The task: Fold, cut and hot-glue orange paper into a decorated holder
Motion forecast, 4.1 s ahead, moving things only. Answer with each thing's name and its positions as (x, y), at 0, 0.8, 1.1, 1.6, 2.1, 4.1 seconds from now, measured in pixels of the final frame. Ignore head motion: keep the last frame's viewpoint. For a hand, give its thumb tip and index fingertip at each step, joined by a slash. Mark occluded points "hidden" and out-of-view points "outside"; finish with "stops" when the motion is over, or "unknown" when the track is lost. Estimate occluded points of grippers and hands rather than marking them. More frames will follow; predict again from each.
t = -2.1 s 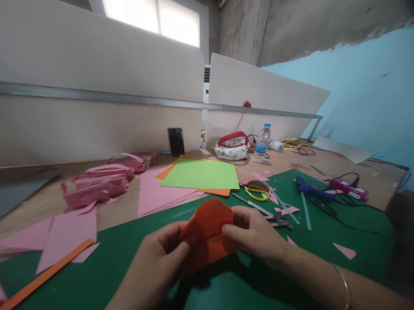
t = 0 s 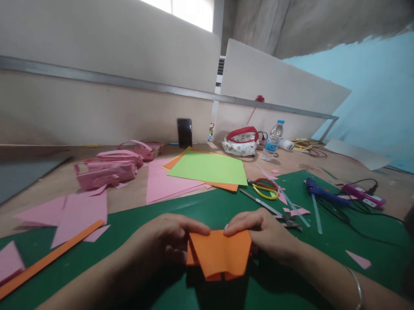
folded orange paper holder: (219, 253) (218, 251) (211, 239) (220, 244) (223, 255) (213, 237)
left hand: (198, 232)/(210, 231) (210, 234)/(220, 232) (213, 234)/(222, 227) (213, 222)/(218, 224) (209, 240)/(209, 247) unknown
right hand: (237, 239)/(225, 237) (221, 234)/(214, 237) (220, 229)/(211, 232) (227, 225)/(220, 230) (226, 233)/(221, 238) (232, 212)/(221, 212)

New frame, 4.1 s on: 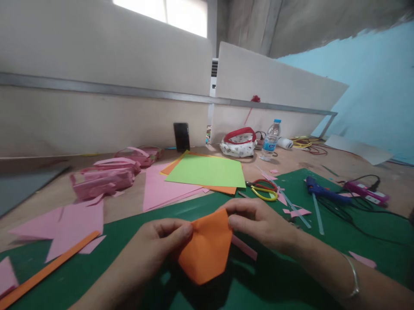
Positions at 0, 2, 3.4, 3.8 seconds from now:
folded orange paper holder: (206, 246) (216, 252) (212, 256) (211, 271)
right hand: (226, 219)/(216, 218) (224, 223)/(228, 240) (225, 244)/(219, 240) (224, 253)/(225, 253)

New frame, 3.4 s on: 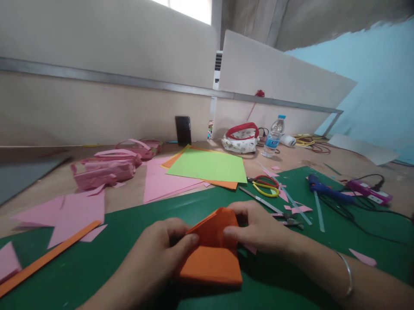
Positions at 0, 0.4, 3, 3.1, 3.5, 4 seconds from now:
folded orange paper holder: (212, 248) (211, 263) (211, 285) (210, 285) (208, 284) (206, 273)
left hand: (203, 237)/(200, 250) (196, 251)/(188, 262) unknown
right hand: (226, 237)/(219, 233) (224, 246)/(225, 245) (219, 268)/(216, 263) (218, 266)/(214, 262) (228, 268)/(234, 273) (234, 249)/(229, 256)

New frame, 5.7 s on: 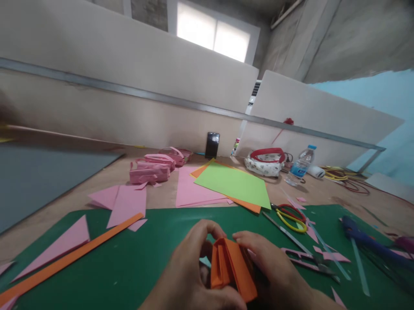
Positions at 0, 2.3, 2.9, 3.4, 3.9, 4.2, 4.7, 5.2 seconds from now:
folded orange paper holder: (231, 269) (224, 231) (219, 217) (215, 206) (214, 208) (214, 210) (218, 214) (220, 219)
yellow and red handled scissors: (289, 216) (288, 215) (270, 228) (255, 244) (251, 247) stops
left hand: (248, 306)/(223, 244) (235, 225)/(227, 217) unknown
right hand: (243, 271)/(237, 244) (288, 218)/(288, 213) (255, 246)/(249, 220) (240, 273)/(238, 239) (238, 265)/(241, 253) (238, 262)/(241, 252) (241, 262)/(241, 252) (242, 260)/(245, 255)

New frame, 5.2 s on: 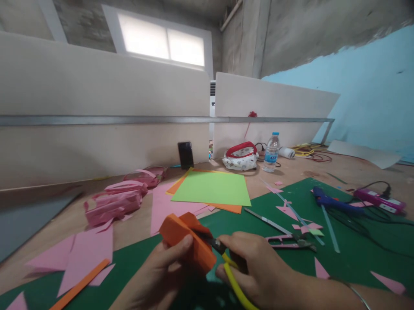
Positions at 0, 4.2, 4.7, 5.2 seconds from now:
folded orange paper holder: (188, 239) hidden (201, 262) (197, 261)
yellow and red handled scissors: (226, 257) (275, 195) stops
blue hot glue gun: (331, 201) hidden (338, 190) (281, 200)
right hand: (221, 272)/(224, 265) (304, 183)/(297, 179) (338, 192)/(341, 191) (279, 219)/(267, 210)

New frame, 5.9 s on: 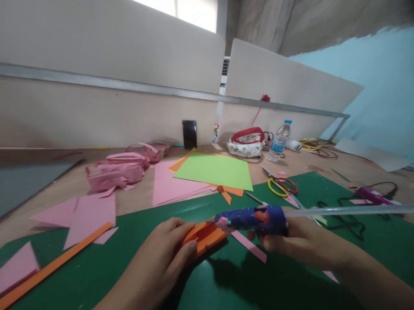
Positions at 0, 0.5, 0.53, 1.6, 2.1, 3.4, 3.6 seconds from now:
folded orange paper holder: (204, 239) (205, 253) (205, 254) (199, 251) (207, 251) (204, 268) (202, 262)
blue hot glue gun: (255, 220) (239, 231) (239, 232) (238, 259) (272, 204) (250, 221) (263, 225)
left hand: (197, 238)/(202, 236) (200, 249)/(206, 236) (199, 250)/(206, 235) (193, 241)/(207, 243) (198, 240)/(206, 239) (191, 249)/(204, 250) (192, 242)/(200, 249)
right hand: (259, 241)/(253, 244) (246, 255)/(234, 249) (246, 255)/(232, 248) (243, 255)/(236, 250) (263, 222)/(260, 225) (240, 238)/(242, 237) (247, 244)/(248, 241)

